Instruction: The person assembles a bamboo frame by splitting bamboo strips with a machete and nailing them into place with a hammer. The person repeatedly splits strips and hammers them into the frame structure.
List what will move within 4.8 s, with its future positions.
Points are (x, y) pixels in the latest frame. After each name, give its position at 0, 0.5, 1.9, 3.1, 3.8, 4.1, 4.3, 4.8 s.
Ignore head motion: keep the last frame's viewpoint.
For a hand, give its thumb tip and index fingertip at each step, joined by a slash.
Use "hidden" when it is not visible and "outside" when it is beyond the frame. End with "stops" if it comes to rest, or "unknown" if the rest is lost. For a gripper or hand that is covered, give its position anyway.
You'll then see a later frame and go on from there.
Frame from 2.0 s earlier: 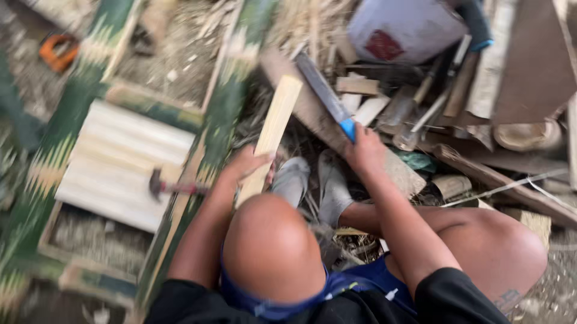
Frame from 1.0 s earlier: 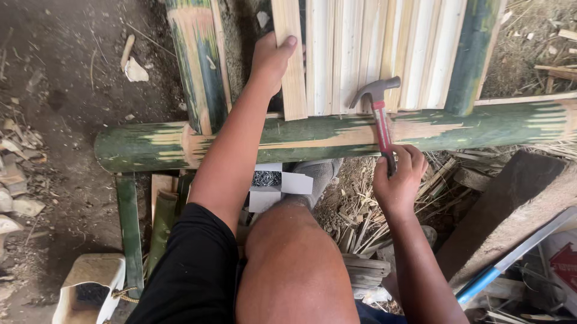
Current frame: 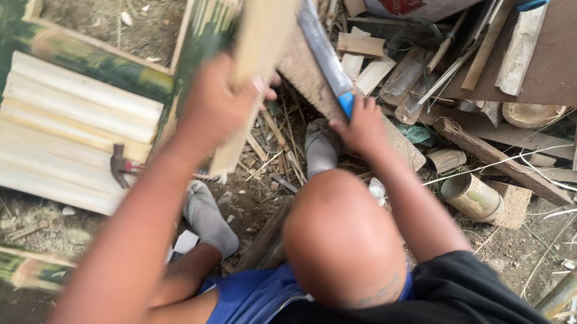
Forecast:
claw hammer with red handle: (135, 168) (135, 168) (135, 168) (135, 168) (135, 168) (135, 168) (135, 168) (169, 186)
machete with blue handle: (326, 59) (329, 81) (363, 89) (330, 70) (361, 90) stops
bamboo slat with pale face and green back: (252, 76) (283, 124) (273, 130) (279, 126) (230, 76) (86, 132) (91, 199) (122, 207)
left hand: (255, 80)/(260, 69) (297, 116)/(291, 113) (289, 118)/(289, 114) (291, 119)/(289, 114) (213, 93)/(202, 87) unknown
right hand: (337, 119)/(362, 94) (345, 126)/(351, 115) (355, 132)/(364, 121) (339, 132)/(348, 125) (268, 85)/(256, 32) (132, 145)/(148, 139) (152, 212)/(160, 204) (198, 192)/(182, 180)

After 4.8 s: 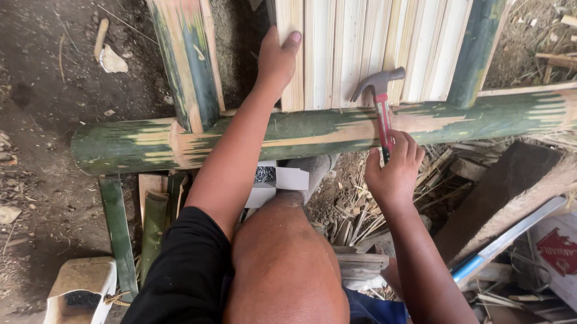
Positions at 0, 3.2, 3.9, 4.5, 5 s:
claw hammer with red handle: (383, 121) outside outside outside outside
bamboo slat with pale face and green back: (290, 45) (309, 39) (311, 32) (306, 28) (310, 25)
left hand: (296, 33)/(293, 31) outside outside outside outside
right hand: (376, 150)/(391, 131) (355, 46)/(351, 64) (342, 31)/(345, 47) (342, 32)/(343, 45) (341, 36)/(349, 46)

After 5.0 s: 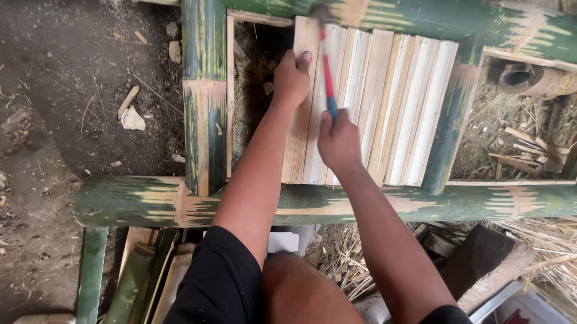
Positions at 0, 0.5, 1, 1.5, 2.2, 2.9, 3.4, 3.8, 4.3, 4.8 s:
claw hammer with red handle: (327, 72) (339, 66) (355, 157) (337, 202) (344, 174) (350, 175) (348, 177) (340, 176) (344, 173) (337, 171)
bamboo slat with pale face and green back: (300, 99) (299, 100) (323, 92) (323, 92) (323, 92) (318, 104) (326, 103) (321, 102) (316, 103) (318, 97)
left hand: (309, 53)/(303, 65) (305, 54)/(299, 65) (299, 111)/(288, 85) (270, 210)/(270, 207) (262, 214)/(273, 203) (311, 130)/(310, 130) (315, 128)/(312, 129) (312, 130)/(309, 133) (319, 111)/(310, 106) (319, 109)/(312, 104)
right hand: (331, 116)/(335, 123) (329, 111)/(334, 120) (348, 178)/(348, 183) (337, 215)/(341, 219) (341, 192)/(343, 189) (346, 190)/(345, 191) (342, 192)/(342, 193) (338, 194)/(341, 200) stops

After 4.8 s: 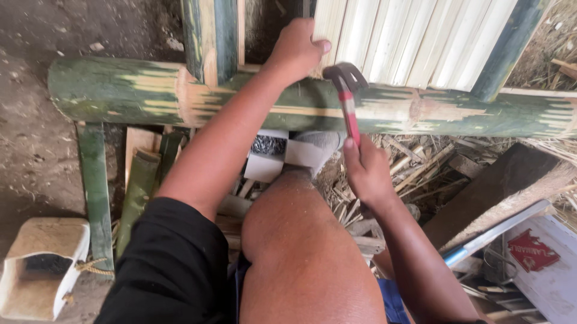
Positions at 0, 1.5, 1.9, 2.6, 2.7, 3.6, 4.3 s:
claw hammer with red handle: (350, 121) (351, 135) (389, 93) (442, 74) stops
bamboo slat with pale face and green back: (328, 27) (335, 16) (340, 12) outside stops
long bamboo slat with dark green back: (96, 198) (96, 198) (96, 198) (96, 198) (96, 198) (115, 187) (320, 17)
left hand: (330, 45)/(322, 39) (333, 50)/(323, 43) (333, 49)/(321, 47) (180, 134)/(164, 117) (177, 132)/(155, 116) (164, 148)/(162, 118) (319, 35)/(311, 43)
right hand: (350, 145)/(350, 158) (357, 148)/(360, 148) (390, 121)/(401, 118) (200, 190)/(200, 148) (258, 156)/(268, 128) (502, 25)/outside (318, 110)/(311, 127)

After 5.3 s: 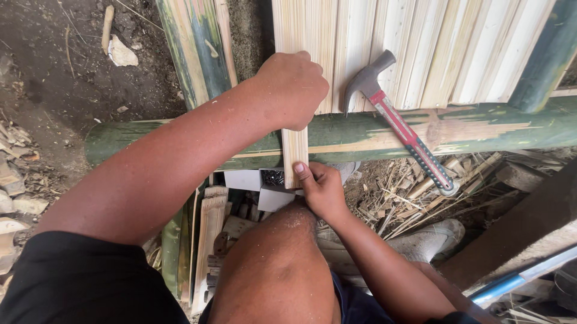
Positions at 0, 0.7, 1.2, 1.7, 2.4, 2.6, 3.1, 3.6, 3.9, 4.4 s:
machete with blue handle: (527, 274) (527, 274) (527, 274) outside (567, 222) (574, 223) outside outside outside outside
long bamboo slat with dark green back: (292, 86) (502, 205) outside outside outside (574, 256) outside outside outside outside
left hand: (296, 110)/(296, 101) (512, 194)/(506, 152) outside outside/(516, 212) (572, 249)/(507, 222) (539, 247)/(499, 206) (527, 248)/(502, 223) (529, 253)/(503, 231) (540, 253)/(505, 236) (566, 262)/(528, 238)
right hand: (297, 165)/(299, 180) (459, 224)/(471, 227) outside (550, 295)/(559, 292) (540, 281)/(556, 283) (540, 280)/(552, 282) (543, 279)/(555, 284) (553, 285)/(564, 289) (555, 277)/(564, 283) (574, 284)/outside

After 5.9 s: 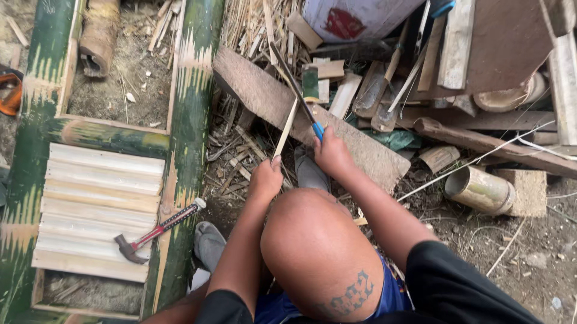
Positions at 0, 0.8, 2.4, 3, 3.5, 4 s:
claw hammer with red handle: (153, 234) (153, 234) hidden (206, 209) (214, 218) (217, 220)
machete with blue handle: (298, 93) (301, 86) hidden (395, 144) stops
long bamboo slat with dark green back: (278, 153) (273, 154) hidden (119, 203) (160, 261) (167, 264)
left hand: (277, 156)/(274, 168) (272, 158)/(269, 168) (288, 81)/(289, 67) (132, 210)/(131, 204) (168, 264)/(168, 258) (163, 265)/(167, 261)
right hand: (317, 137)/(328, 133) (318, 137)/(327, 134) (220, 139)/(226, 125) (215, 211)/(224, 214) (229, 225)/(214, 214) (229, 223)/(221, 214)

